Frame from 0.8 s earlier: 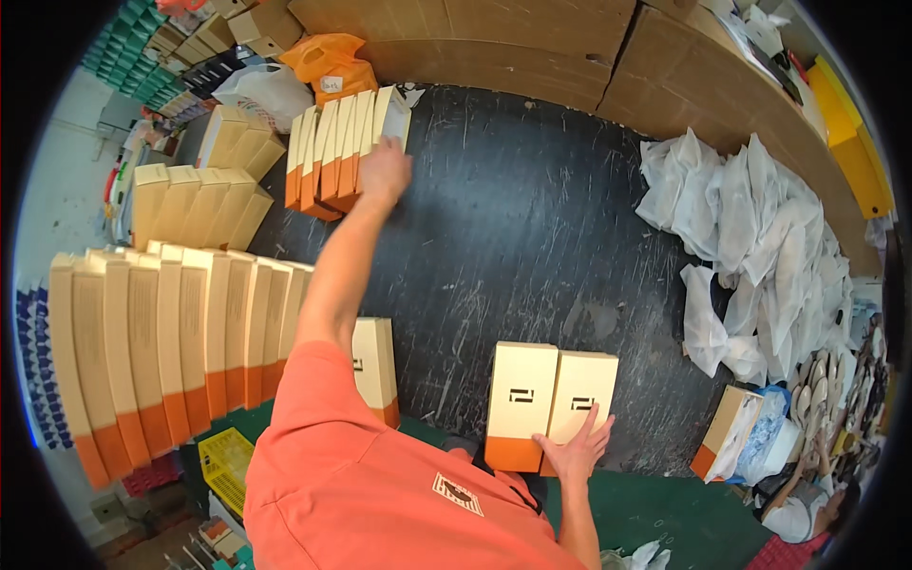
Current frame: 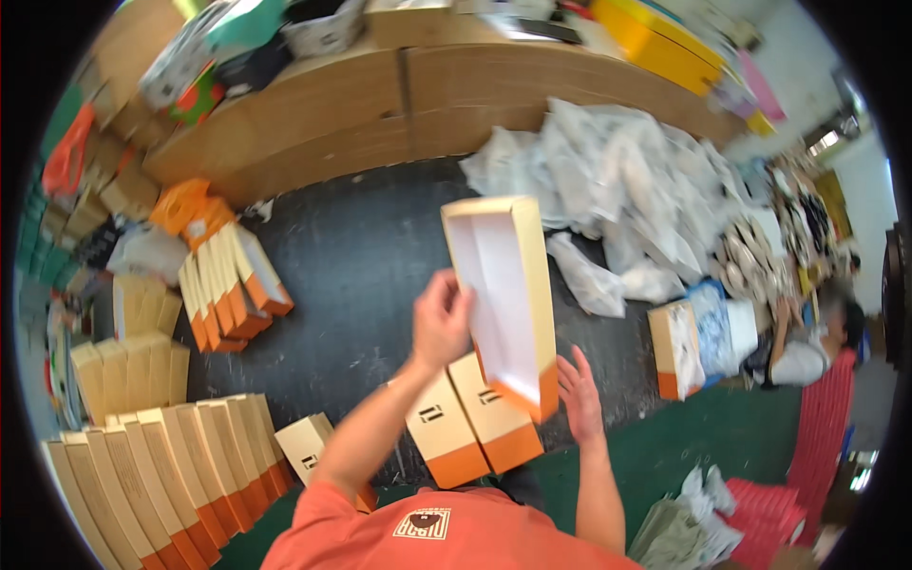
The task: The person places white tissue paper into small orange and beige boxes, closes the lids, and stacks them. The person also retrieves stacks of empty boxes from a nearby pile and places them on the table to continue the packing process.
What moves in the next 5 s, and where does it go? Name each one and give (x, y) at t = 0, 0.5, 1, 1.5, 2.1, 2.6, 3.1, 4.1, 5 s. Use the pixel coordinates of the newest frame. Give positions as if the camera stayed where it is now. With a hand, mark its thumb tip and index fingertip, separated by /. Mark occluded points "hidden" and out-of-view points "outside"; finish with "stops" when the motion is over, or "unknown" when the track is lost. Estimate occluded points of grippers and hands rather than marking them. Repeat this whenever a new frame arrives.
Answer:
beige and orange box lid: (503, 302) (688, 430) (633, 419) (632, 381) (591, 372) (577, 353) hidden hidden hidden
beige and orange box with tissue-wrapped shoes: (675, 349) (675, 349) (634, 382) (633, 386) (590, 377) (578, 348) hidden hidden hidden
closed beige and orange shoebox: (494, 413) (494, 413) (494, 413) (494, 413) (494, 410) (532, 407) hidden hidden hidden
closed beige and orange shoebox: (439, 427) (439, 427) (439, 427) (439, 427) (439, 427) (439, 427) (439, 427) (421, 428) hidden
closed beige and orange shoebox: (309, 449) (309, 449) (309, 449) (309, 449) (309, 449) (309, 449) (309, 449) (334, 459) hidden
left hand: (469, 287)/(466, 280) (655, 380)/(636, 367) (621, 376)/(601, 358) (622, 337)/(611, 349) (507, 417)/(477, 408) (545, 439)/(500, 425) unknown
right hand: (571, 391)/(575, 361) (685, 456)/(673, 439) (636, 455)/(667, 425) (627, 425)/(650, 384) (606, 391)/(608, 369) (589, 375)/(578, 363) unknown

